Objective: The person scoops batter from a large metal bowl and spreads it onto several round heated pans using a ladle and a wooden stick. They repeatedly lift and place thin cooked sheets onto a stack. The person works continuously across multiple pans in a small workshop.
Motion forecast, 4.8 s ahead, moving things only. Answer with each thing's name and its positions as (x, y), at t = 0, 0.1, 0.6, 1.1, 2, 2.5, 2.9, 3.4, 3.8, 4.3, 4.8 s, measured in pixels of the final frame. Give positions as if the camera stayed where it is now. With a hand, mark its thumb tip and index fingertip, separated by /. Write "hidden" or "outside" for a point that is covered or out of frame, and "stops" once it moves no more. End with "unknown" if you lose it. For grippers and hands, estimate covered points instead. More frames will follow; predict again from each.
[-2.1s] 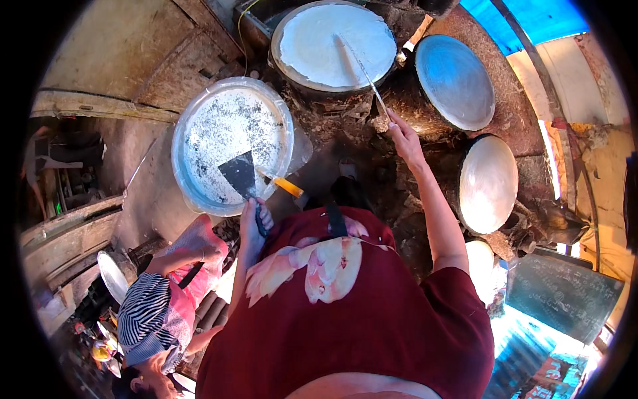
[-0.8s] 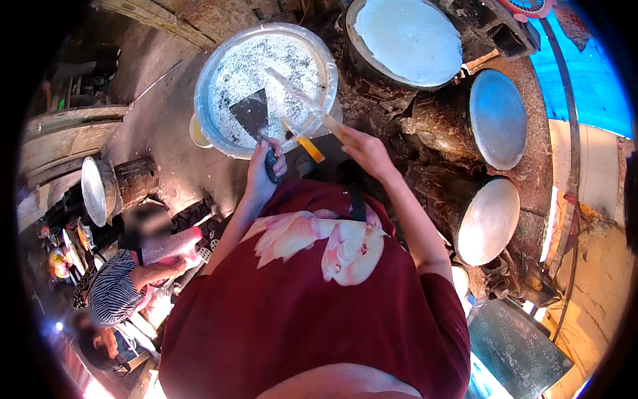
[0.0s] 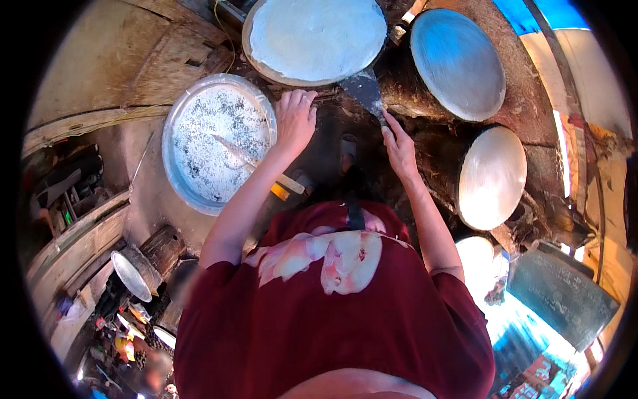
metal scraper with dark handle: (369, 99) (366, 93) (328, 72) (325, 66) (357, 32) (351, 53) (397, 154) (416, 273) (361, 347) (345, 339) (407, 299)
thin round white sheet: (317, 37) (317, 37) (317, 23) (319, 14) outside (332, 7) (336, 26) (449, 291) (404, 367) (386, 342) (386, 342)
left hand: (313, 111)/(315, 95) (312, 98)/(315, 82) (313, 56)/(311, 52) (312, 46)/(313, 42) (292, 17)/(286, 13) (325, 40)/(324, 36) (337, 54)/(348, 44) (440, 285)/(457, 282) (411, 359)/(419, 359) (379, 282)/(386, 284) (369, 255)/(373, 255)
right hand: (382, 128)/(385, 111) (378, 122)/(381, 104) (326, 82)/(314, 91) (322, 71)/(312, 74) (372, 41)/(369, 46) (364, 57)/(355, 57) (387, 179)/(384, 181) (398, 272)/(399, 258) (366, 336)/(368, 332) (335, 330)/(335, 334) (393, 306)/(402, 304)

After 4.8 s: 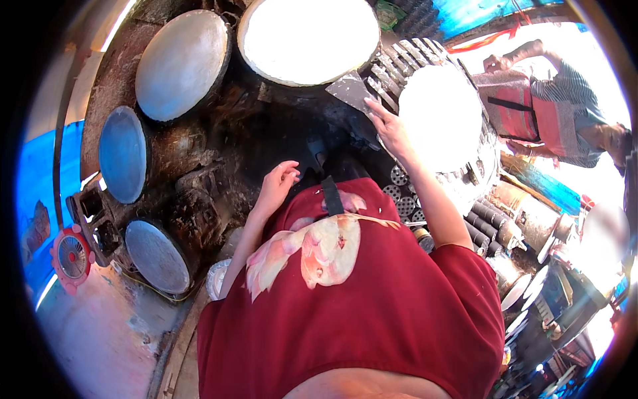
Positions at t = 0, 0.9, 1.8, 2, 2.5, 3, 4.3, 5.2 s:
long flat wooden stick: (256, 271) (256, 271) (256, 271) (256, 271) (256, 271) (256, 271) (256, 271) (246, 287)
metal scraper with dark handle: (355, 94) (272, 79) outside outside (471, 170) (420, 114) (251, 262) hidden
metal ladle with yellow handle: hidden hidden hidden hidden hidden hidden (258, 274) (285, 300)
thin round white sheet: (309, 38) (309, 38) (332, 26) (381, 15) (441, 121) (284, 26) stops
left hand: (292, 174)/(295, 165) (271, 189)/(271, 180) (265, 195)/(266, 185) (267, 188)/(269, 178) (280, 173)/(285, 164) (271, 197)/(273, 188) (262, 265)/(257, 251) (302, 292)/(307, 293)
right hand: (371, 113)/(367, 98) (274, 86)/(279, 77) outside (415, 11)/(420, 17) (448, 168)/(451, 170) (422, 143)/(431, 135) (251, 253)/(244, 253) (236, 270)/(239, 266)

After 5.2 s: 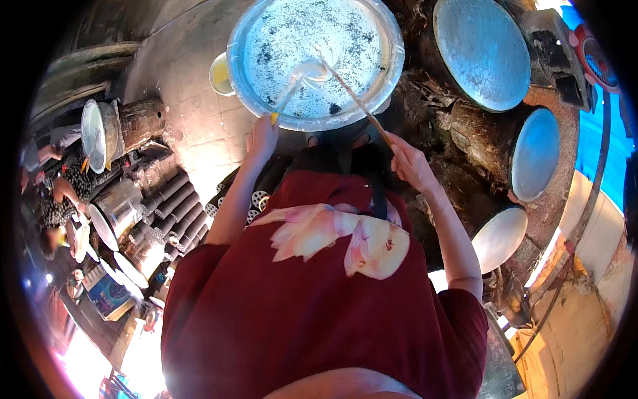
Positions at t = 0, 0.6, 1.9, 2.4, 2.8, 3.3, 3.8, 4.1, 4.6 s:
long flat wooden stick: (361, 105) (359, 113) (413, 78) (400, 118) (431, 106) (512, 108) (504, 102) (506, 108) (504, 85)
metal ladle with yellow handle: (286, 100) (300, 100) (271, 70) (274, 77) (306, 70) (501, 57) (496, 49) (502, 56) (468, 11)
left hand: (278, 124)/(269, 123) (294, 104)/(301, 114) (246, 89)/(259, 108) (250, 95)/(263, 110) (289, 85)/(299, 102) (484, 64)/(470, 59) (476, 59)/(471, 49) (479, 61)/(479, 47) (451, 27)/(445, 14)
right hand: (395, 147)/(388, 136) (385, 132)/(377, 124) (402, 166)/(413, 135) (400, 168)/(398, 151) (446, 154)/(436, 134) (517, 138)/(513, 123) (500, 128)/(506, 122) (504, 130)/(507, 123) (508, 115)/(510, 108)

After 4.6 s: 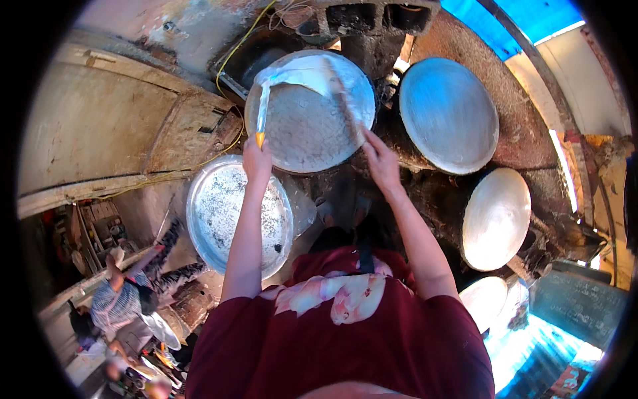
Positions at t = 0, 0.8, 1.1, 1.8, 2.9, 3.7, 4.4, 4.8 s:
long flat wooden stick: (350, 115) (345, 108) (341, 102) (320, 122) (319, 115) (327, 101) (318, 91) (337, 117)
metal ladle with yellow handle: (263, 110) (250, 142) (273, 119) (263, 144) (275, 160) (288, 186) (294, 192) (297, 197)
left hand: (266, 139)/(256, 134) (263, 169)/(259, 168) (275, 151)/(267, 149) (269, 179)/(262, 178) (282, 200)/(273, 196) (296, 222)/(287, 220) (300, 230)/(290, 227) (300, 234)/(290, 229)
right hand: (365, 145)/(366, 132) (356, 138)/(359, 127) (352, 124)/(353, 112) (339, 130)/(338, 120) (347, 121)/(336, 111) (357, 100)/(341, 95) (353, 94)/(336, 90) (375, 118)/(359, 110)

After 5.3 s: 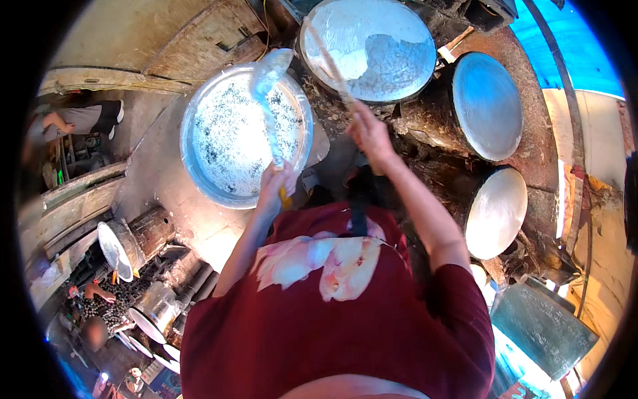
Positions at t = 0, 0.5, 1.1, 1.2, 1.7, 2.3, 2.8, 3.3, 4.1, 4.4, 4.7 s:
long flat wooden stick: (339, 85) (319, 100) (356, 113) (349, 104) (347, 104) (408, 85) (362, 62) (430, 80) (406, 83) (416, 92) (383, 110)
metal ladle with yellow handle: (271, 130) (234, 173) (234, 178) (235, 175) (235, 174) (232, 175) (240, 173) (317, 116) (338, 101) (335, 81) (344, 71)
left hand: (289, 168)/(289, 169) (260, 201)/(260, 208) (271, 230)/(272, 230) (272, 230)/(272, 232) (279, 227)/(289, 225) (291, 216)/(296, 217) (302, 206)/(309, 199) (320, 171)/(330, 168) (327, 124)/(341, 127) (328, 97)/(341, 101) (340, 88)/(347, 93)
right hand: (357, 113)/(354, 94) (324, 123)/(325, 110) (351, 130)/(356, 116) (354, 128)/(356, 115) (366, 135)/(368, 121) (410, 122)/(415, 105) (387, 72)/(388, 58) (425, 106)/(428, 97) (414, 109)/(415, 98) (424, 118)/(425, 102) (389, 131)/(385, 119)

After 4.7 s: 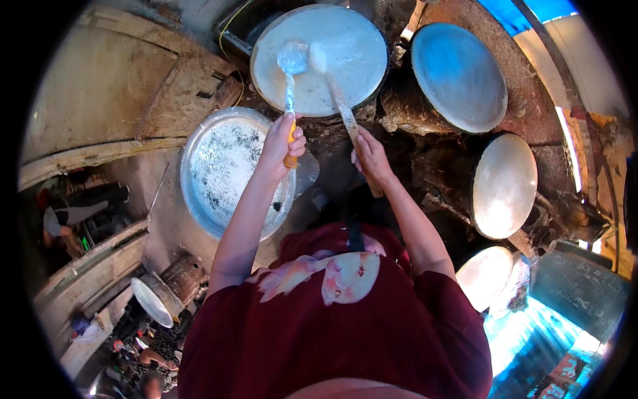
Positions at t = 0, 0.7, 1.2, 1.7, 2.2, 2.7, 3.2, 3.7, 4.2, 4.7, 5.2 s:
long flat wooden stick: (348, 119) (377, 87) (369, 111) (298, 206) (289, 207) (295, 209) (265, 220) (234, 201) (341, 169) (489, 156) (480, 123)
metal ladle with yellow handle: (290, 98) (262, 96) (244, 195) (232, 229) (244, 217) (258, 222) (213, 256) (209, 245) (245, 218) (445, 92) (467, 81)
left hand: (291, 115)/(302, 117) (254, 120)/(276, 109) (243, 219)/(257, 206) (235, 241)/(246, 236) (249, 225)/(256, 226) (259, 234)/(269, 231) (220, 278)/(230, 272) (210, 261)/(223, 260) (239, 246)/(250, 248) (424, 113)/(418, 120) (457, 89)/(450, 89)
right hand: (360, 138)/(354, 126) (390, 112)/(388, 100) (396, 127)/(387, 125) (318, 211)/(313, 208) (297, 211)/(293, 208) (309, 211)/(304, 208) (296, 230)/(285, 221) (288, 236)/(278, 215) (362, 214)/(360, 191) (491, 166)/(487, 156) (478, 141)/(476, 132)

